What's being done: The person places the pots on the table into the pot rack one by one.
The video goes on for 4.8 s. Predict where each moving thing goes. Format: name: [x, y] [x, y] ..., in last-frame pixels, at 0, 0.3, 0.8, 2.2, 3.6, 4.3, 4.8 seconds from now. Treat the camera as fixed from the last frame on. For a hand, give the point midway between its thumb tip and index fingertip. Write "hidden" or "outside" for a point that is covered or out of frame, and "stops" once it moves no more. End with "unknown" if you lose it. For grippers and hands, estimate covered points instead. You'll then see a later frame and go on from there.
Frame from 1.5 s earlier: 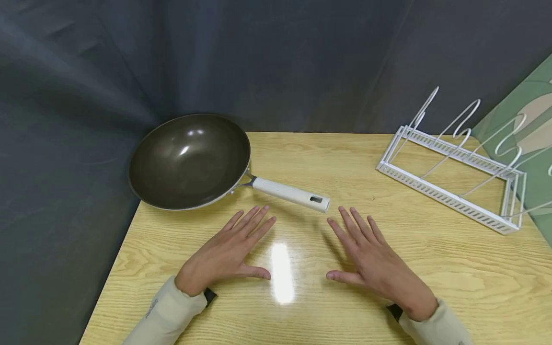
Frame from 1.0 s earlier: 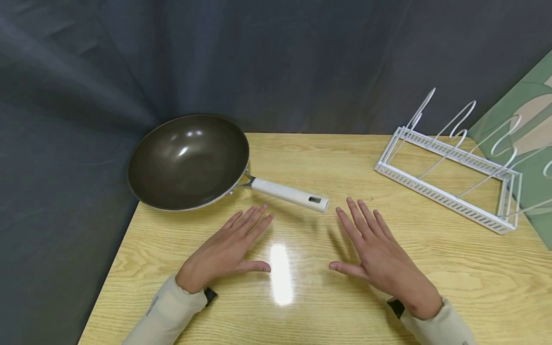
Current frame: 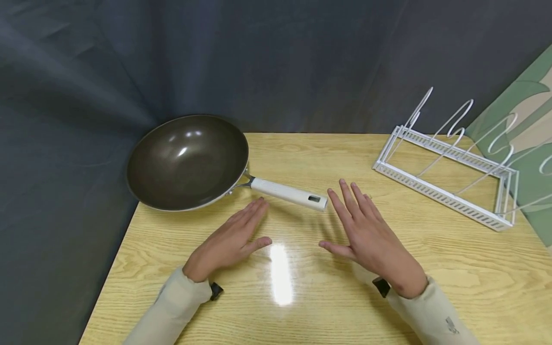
left hand: [274, 221] [274, 217] [275, 208] [268, 183] [269, 168] stops
right hand: [331, 217] [327, 212] [322, 204] [306, 199] [303, 193] [304, 203] [302, 214]

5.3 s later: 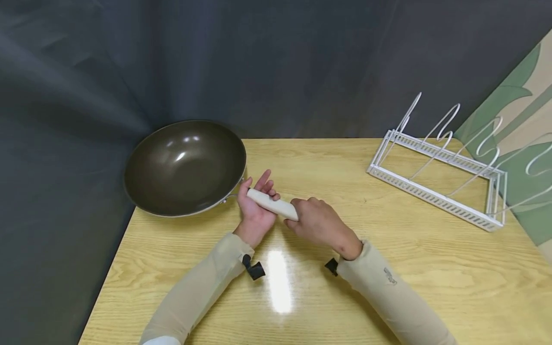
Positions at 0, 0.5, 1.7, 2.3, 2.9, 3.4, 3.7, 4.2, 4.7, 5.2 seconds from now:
white wok with dark interior and white handle: [186, 169] [188, 168] [184, 162] [182, 153] [179, 136] [183, 121] [192, 109] [209, 96] [235, 79] [272, 67]
left hand: [266, 175] [261, 187] [264, 190] [267, 191] [270, 190] [279, 190] [286, 188] [301, 189] [317, 188] [335, 186]
right hand: [294, 220] [295, 223] [292, 227] [293, 230] [298, 235] [302, 242] [303, 243] [313, 245] [316, 246] [322, 248]

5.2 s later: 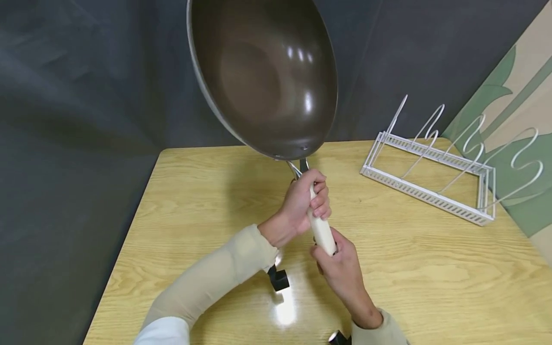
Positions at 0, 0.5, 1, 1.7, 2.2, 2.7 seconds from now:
white wok with dark interior and white handle: [263, 73] [301, 63] [346, 57] [381, 56] [410, 58] [431, 63]
left hand: [327, 184] [349, 177] [377, 173] [394, 175] [409, 181] [422, 189]
right hand: [318, 247] [330, 239] [347, 233] [356, 229] [365, 233] [374, 241]

